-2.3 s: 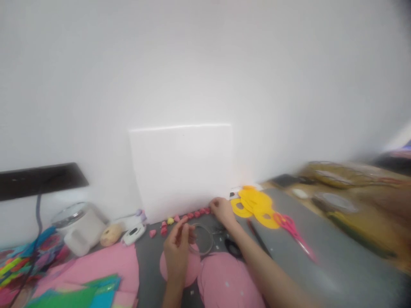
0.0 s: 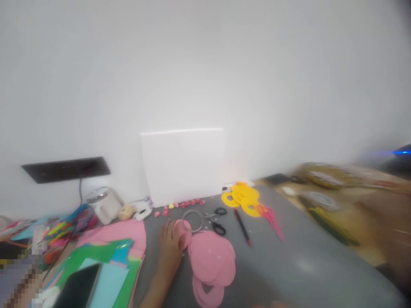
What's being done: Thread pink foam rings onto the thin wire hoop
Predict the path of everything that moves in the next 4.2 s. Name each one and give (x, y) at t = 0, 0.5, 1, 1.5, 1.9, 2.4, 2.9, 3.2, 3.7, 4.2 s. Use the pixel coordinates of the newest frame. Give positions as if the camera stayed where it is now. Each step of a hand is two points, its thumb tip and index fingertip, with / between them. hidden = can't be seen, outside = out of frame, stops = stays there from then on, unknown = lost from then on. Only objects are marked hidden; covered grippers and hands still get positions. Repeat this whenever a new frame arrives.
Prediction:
small pink foam ring: (203, 201) (203, 201) (203, 201) (203, 201) (203, 201) (203, 198) (200, 199) (196, 227) (194, 251) (197, 249)
left hand: (181, 234)/(181, 223) (181, 235)/(180, 222) (181, 234)/(180, 222) (181, 234)/(180, 223) (181, 234)/(180, 223) (180, 233)/(179, 223) (180, 235)/(179, 224) (180, 236)/(182, 226) (195, 243)/(196, 235) (198, 243)/(199, 235)

